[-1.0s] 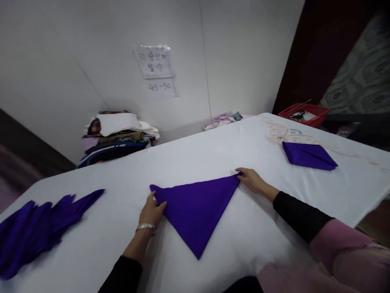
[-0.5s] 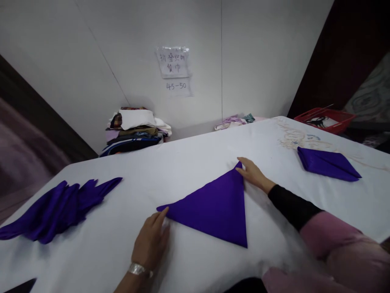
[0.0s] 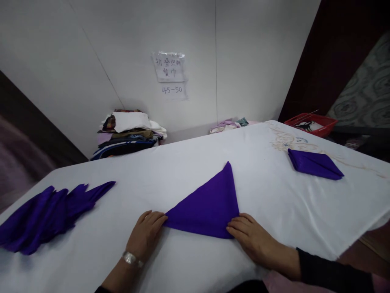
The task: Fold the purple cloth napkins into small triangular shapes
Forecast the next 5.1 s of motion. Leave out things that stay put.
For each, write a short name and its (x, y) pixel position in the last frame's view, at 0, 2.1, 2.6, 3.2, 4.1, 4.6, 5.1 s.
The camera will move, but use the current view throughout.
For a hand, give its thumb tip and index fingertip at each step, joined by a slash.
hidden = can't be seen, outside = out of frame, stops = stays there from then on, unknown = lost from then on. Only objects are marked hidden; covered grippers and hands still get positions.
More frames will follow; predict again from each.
purple cloth napkin: (211, 208) (194, 230) (200, 225) (200, 222) (185, 212) (171, 214) (171, 212)
left hand: (160, 223)/(169, 217) outside/(158, 285) (200, 254)/(193, 223) (200, 257)/(193, 224) (154, 220)/(157, 211) (209, 230)/(203, 205) (212, 234)/(205, 207)
right hand: (240, 236)/(225, 231) (213, 196)/(209, 189) (187, 194)/(186, 179) (186, 168)/(185, 164) (189, 166)/(190, 164) (189, 187)/(185, 175) (187, 182)/(184, 173)

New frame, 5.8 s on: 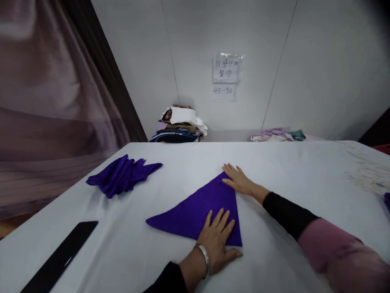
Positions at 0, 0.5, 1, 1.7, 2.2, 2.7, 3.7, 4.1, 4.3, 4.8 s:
purple cloth napkin: (204, 209) (206, 208) (209, 210) (214, 239) (217, 231) (220, 224) (220, 227) stops
left hand: (241, 257)/(237, 221) (243, 258)/(237, 219) (172, 239)/(185, 222) (155, 288)/(177, 285) (201, 196)/(200, 186) (211, 189)/(207, 185) (204, 187)/(202, 186) (205, 187)/(204, 186) (206, 186)/(205, 185) (208, 187)/(204, 181)
right hand: (223, 182)/(221, 170) (234, 244)/(225, 217) (243, 245)/(226, 240) (259, 250)/(248, 249) (276, 271)/(261, 255) (272, 266)/(260, 245) (210, 187)/(211, 188) (209, 186)/(209, 188) (209, 185)/(208, 187) (209, 182)/(210, 188)

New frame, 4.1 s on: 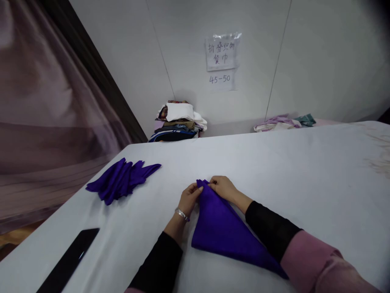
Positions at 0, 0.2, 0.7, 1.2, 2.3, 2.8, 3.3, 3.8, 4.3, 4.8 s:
purple cloth napkin: (223, 230) (223, 229) (223, 228) (223, 229) (223, 229) (224, 230) (224, 229) (221, 222) (218, 220) (218, 219)
left hand: (204, 188)/(204, 185) (205, 187)/(204, 185) (208, 187)/(204, 180) (207, 185)/(205, 181) (206, 183)/(204, 186) (206, 184)/(205, 181) (207, 183)/(207, 183) (201, 180)/(200, 175) stops
right hand: (210, 185)/(209, 187) (209, 184)/(209, 186) (210, 181)/(210, 187) (211, 184)/(207, 186) (212, 183)/(209, 186) (212, 186)/(210, 187) (212, 186)/(211, 188) (216, 187)/(214, 193) (235, 213)/(229, 211) (223, 206)/(222, 204)

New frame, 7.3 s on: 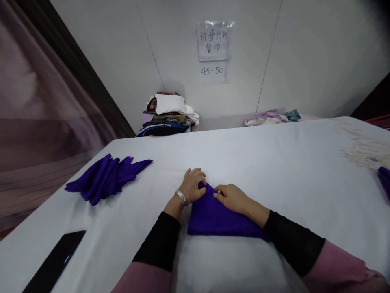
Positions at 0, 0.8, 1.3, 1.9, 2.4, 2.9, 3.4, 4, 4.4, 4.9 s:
left hand: (203, 189)/(206, 186) (205, 184)/(208, 186) (206, 183)/(207, 182) (204, 180)/(205, 177) (212, 185)/(213, 178) (223, 200)/(220, 186) (222, 198)/(219, 185) (220, 202)/(220, 193) stops
right hand: (215, 195)/(214, 195) (219, 197)/(216, 203) (237, 209)/(230, 199) (249, 219)/(243, 204) (261, 234)/(253, 213) (283, 235)/(274, 232) (266, 241)/(264, 242) (272, 264)/(268, 271) (276, 265)/(276, 275) (273, 267)/(268, 267)

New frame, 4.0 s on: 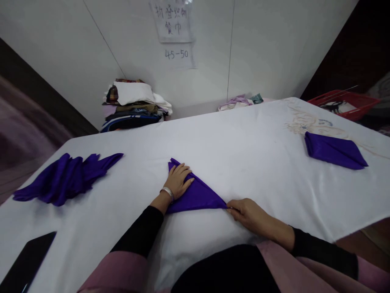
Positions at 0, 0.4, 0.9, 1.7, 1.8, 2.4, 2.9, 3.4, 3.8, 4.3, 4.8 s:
left hand: (193, 179)/(193, 172) (193, 178)/(192, 171) (192, 178)/(192, 171) (187, 177)/(191, 169) (186, 177)/(190, 170) (186, 178)/(190, 176) (185, 177)/(187, 178) (187, 174)/(189, 174) (184, 176)/(188, 177) (186, 173)/(191, 173) (187, 172)/(189, 171)
right hand: (230, 210)/(228, 216) (234, 210)/(234, 217) (231, 212)/(228, 213) (219, 203)/(217, 202) (216, 202)/(215, 201) (208, 195)/(206, 192) (209, 196)/(205, 192) (210, 194)/(207, 192) (210, 193)/(206, 185) stops

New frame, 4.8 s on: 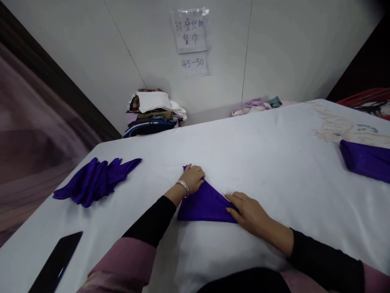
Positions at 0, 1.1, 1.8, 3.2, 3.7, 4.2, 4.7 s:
left hand: (203, 181)/(204, 179) (218, 197)/(208, 181) (212, 196)/(218, 182) (243, 230)/(242, 228) (240, 219)/(238, 220) (235, 209)/(234, 210) (234, 207)/(233, 207)
right hand: (229, 208)/(222, 199) (272, 246)/(259, 220) (250, 221)/(247, 221) (252, 233)/(247, 230) (252, 229)/(250, 231) (251, 225)/(252, 229) (254, 227)/(249, 225)

